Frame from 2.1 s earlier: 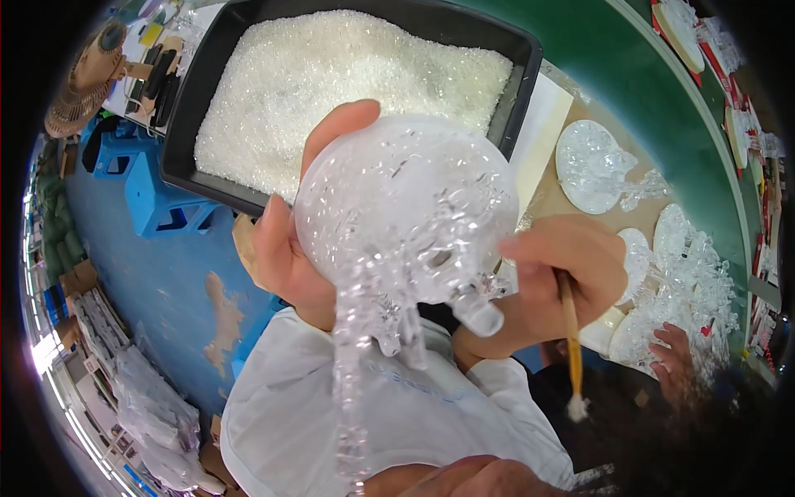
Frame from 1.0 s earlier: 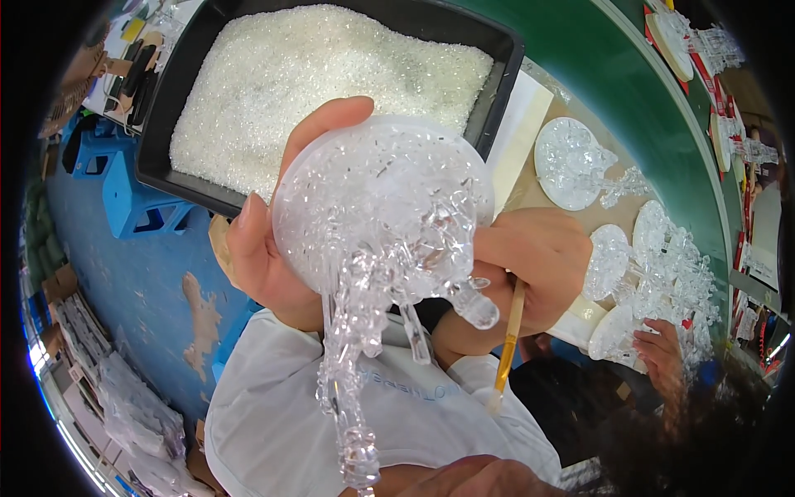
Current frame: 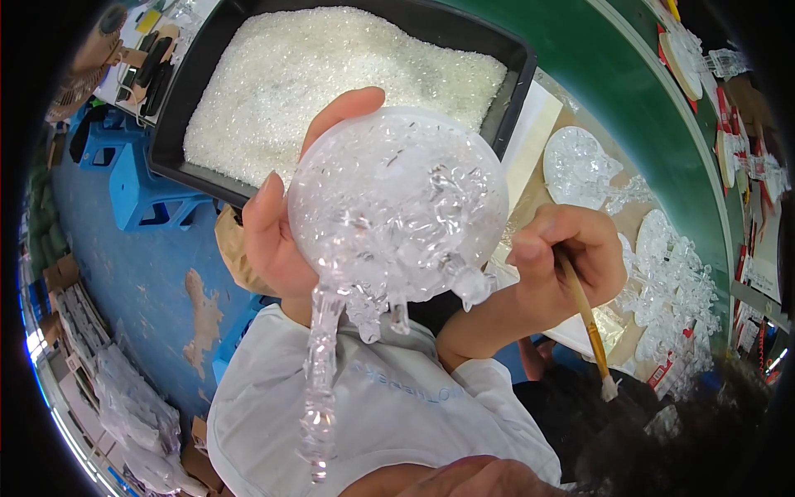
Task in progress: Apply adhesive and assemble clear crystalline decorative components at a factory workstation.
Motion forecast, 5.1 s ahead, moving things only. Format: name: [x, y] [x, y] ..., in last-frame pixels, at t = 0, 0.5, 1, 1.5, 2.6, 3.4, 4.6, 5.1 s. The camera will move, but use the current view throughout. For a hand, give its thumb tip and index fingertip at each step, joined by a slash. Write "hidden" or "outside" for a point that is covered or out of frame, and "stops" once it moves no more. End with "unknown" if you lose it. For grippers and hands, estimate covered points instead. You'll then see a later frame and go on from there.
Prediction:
clear crystal ornament with round base: [395, 217] [401, 215] [409, 212] [421, 216] [466, 247] [486, 243] [455, 234] [534, 90]
small wooden-handled brush: [588, 321] [590, 301] [651, 224] [577, 214] [571, 288] [630, 165] [571, 146] [583, 49]
left hand: [232, 178]/[365, 93] [261, 167]/[382, 90] [257, 182]/[370, 89] [293, 273]/[359, 117] [394, 319]/[461, 226] [412, 359]/[472, 294] [429, 353]/[462, 286] [422, 354]/[410, 275]
right hand: [514, 235]/[548, 226] [522, 208]/[536, 203] [548, 183]/[570, 159] [472, 197]/[509, 147] [457, 214]/[504, 186] [534, 237]/[525, 206] [513, 226]/[532, 217] [637, 109]/[639, 108]

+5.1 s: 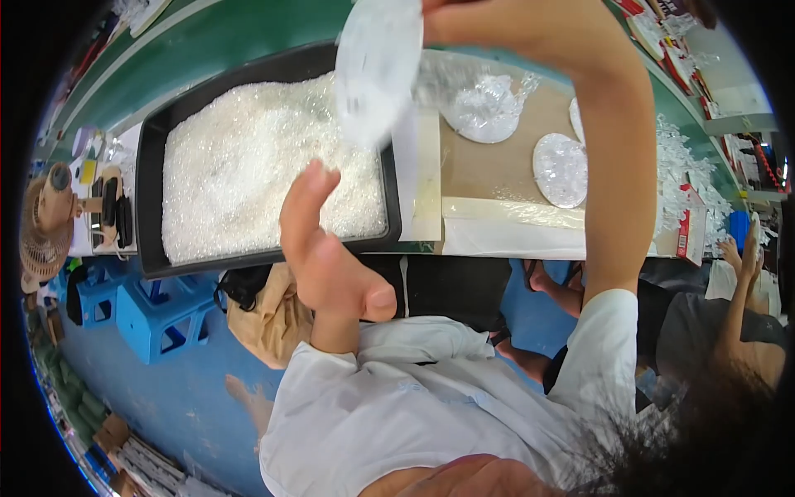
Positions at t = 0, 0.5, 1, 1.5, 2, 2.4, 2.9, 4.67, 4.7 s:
clear crystal ornament with round base: [383, 68] [470, 25] [484, 31] [587, 82] stops
small wooden-handled brush: [415, 12] outside outside [527, 309] [453, 280] [514, 315] [578, 264] [562, 220] [561, 223]
clear crystal ornament with round base: [484, 108] [484, 108] [484, 108] [484, 108] [484, 108] [484, 108] [484, 108] [466, 56] [448, 34]
left hand: [393, 301]/[328, 229] [496, 317]/[504, 300] [446, 253]/[447, 235] [375, 257]/[376, 237] [462, 351]/[495, 339] [453, 280]/[463, 248] [443, 307]/[437, 288] [470, 39]/[472, 28] [433, 18]/[435, 6]
right hand: [431, 25]/[440, 22] outside outside [504, 301]/[502, 304] [446, 283]/[439, 289] [504, 307]/[496, 304] [591, 237]/[593, 232] [563, 212]/[559, 206] [563, 209]/[559, 203]

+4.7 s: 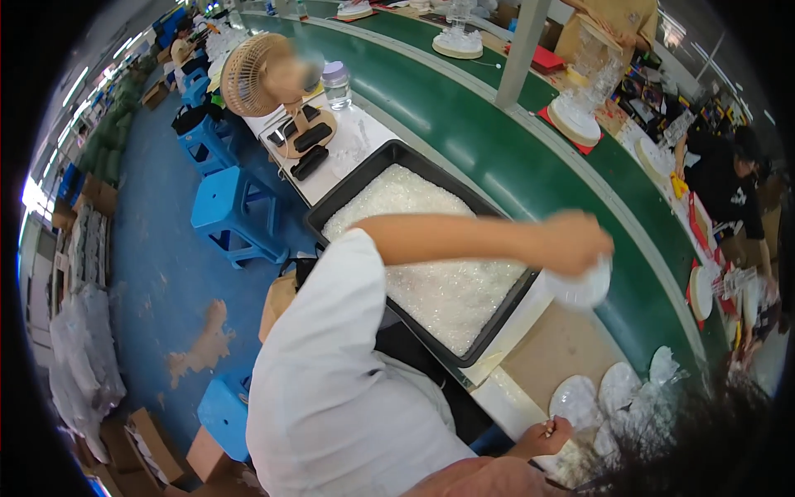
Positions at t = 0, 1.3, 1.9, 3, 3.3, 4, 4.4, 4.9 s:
small wooden-handled brush: [549, 429] [591, 420] [610, 338] [505, 352] [513, 357] [525, 347] [525, 346] [513, 350]
clear crystal ornament with round base: [579, 280] [372, 118] stops
clear crystal ornament with round base: [575, 401] [571, 395] [529, 314] [501, 254] [498, 253] [493, 260] stops
left hand: [580, 263]/[587, 255] [478, 198]/[481, 191] [519, 248]/[553, 295] [501, 206]/[532, 226] [505, 202]/[532, 216] [498, 206]/[526, 225] unknown
right hand: [557, 421]/[557, 416] [588, 403]/[602, 407] [582, 310]/[589, 295] [489, 323]/[505, 324] [500, 327]/[513, 332] [513, 317]/[521, 325] [514, 315]/[520, 326] [500, 318]/[508, 331]

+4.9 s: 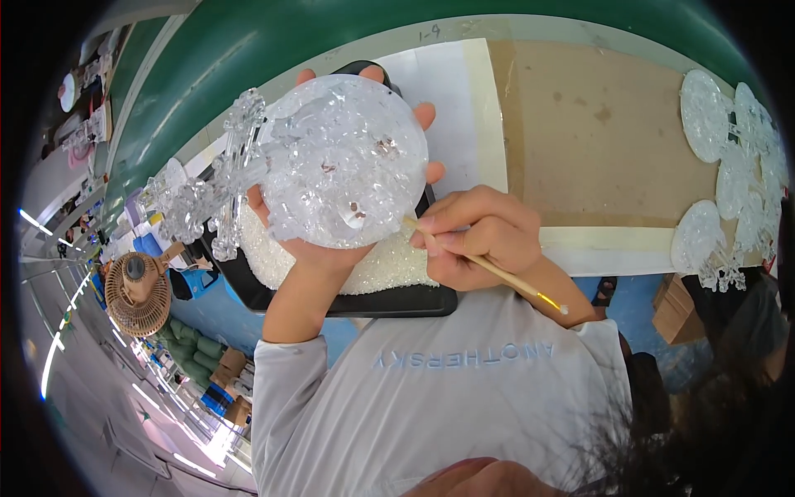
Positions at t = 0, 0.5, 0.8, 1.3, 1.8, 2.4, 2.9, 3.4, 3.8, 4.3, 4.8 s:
small wooden-handled brush: [487, 265] [497, 246] [495, 237] [485, 241] [483, 228] [485, 231] [494, 231] [532, 259] [542, 262] [542, 262] [573, 266]
clear crystal ornament with round base: [343, 162] [342, 159] [340, 157] [344, 165] [344, 167] [346, 170] [347, 170] [349, 176] [360, 187] [356, 187] [354, 183]
right hand: [427, 235]/[456, 241] [437, 208]/[464, 217] [438, 189]/[465, 200] [438, 191]/[465, 202] [439, 177]/[465, 192] [443, 176]/[470, 192] [445, 188]/[471, 199] [452, 177]/[456, 160] [450, 180]/[460, 167] [453, 179]/[462, 175] [476, 169]/[491, 164]

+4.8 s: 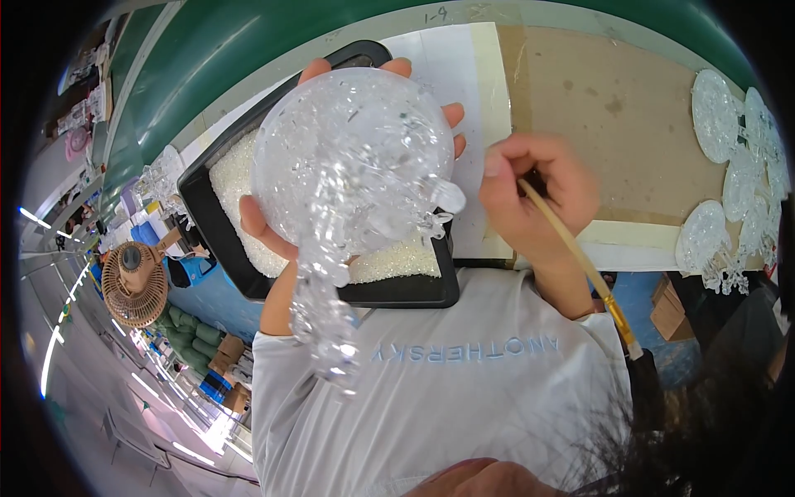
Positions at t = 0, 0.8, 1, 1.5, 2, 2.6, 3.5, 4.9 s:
small wooden-handled brush: [580, 262] [559, 260] [563, 255] [569, 263] [542, 271] [553, 276] [549, 211] [564, 195]
left hand: [268, 117]/[354, 61] [260, 117]/[346, 66] [244, 131]/[332, 63] [227, 165]/[315, 52] [207, 200]/[299, 60] [289, 77]/[330, 47] [231, 144]/[306, 59] [291, 120]/[341, 47]
right hand: [482, 156]/[499, 151] [443, 179]/[456, 167] [442, 179]/[453, 168] [455, 189]/[466, 182] [444, 196]/[446, 193] [446, 196]/[454, 193] [438, 190]/[434, 202] [441, 185]/[436, 198]

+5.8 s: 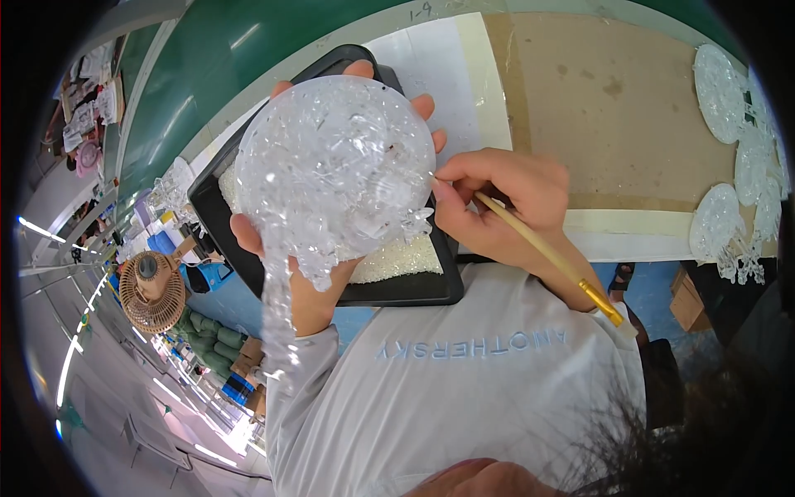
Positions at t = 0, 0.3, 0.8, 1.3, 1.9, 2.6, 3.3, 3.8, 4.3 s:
small wooden-handled brush: [553, 257] [563, 247] [584, 252] [552, 228] [534, 214] [541, 215] [538, 207] [551, 197] [522, 180]
clear crystal ornament with round base: [335, 170] [338, 181] [336, 171] [371, 199] [374, 203] [375, 211] [388, 221] stops
left hand: [213, 213]/[288, 79] [219, 180]/[312, 83] [217, 181]/[302, 65] [227, 189]/[349, 77] [232, 193]/[357, 84] [234, 200]/[376, 89] [260, 197]/[415, 119] [261, 191]/[449, 117] [279, 179]/[452, 109]
right hand: [439, 180]/[446, 175] [444, 180]/[449, 175] [471, 172]/[474, 153] [489, 187]/[522, 186] [475, 180]/[500, 185] [478, 185]/[508, 188] [474, 177]/[504, 185] [482, 171]/[509, 175] [448, 168]/[473, 166]

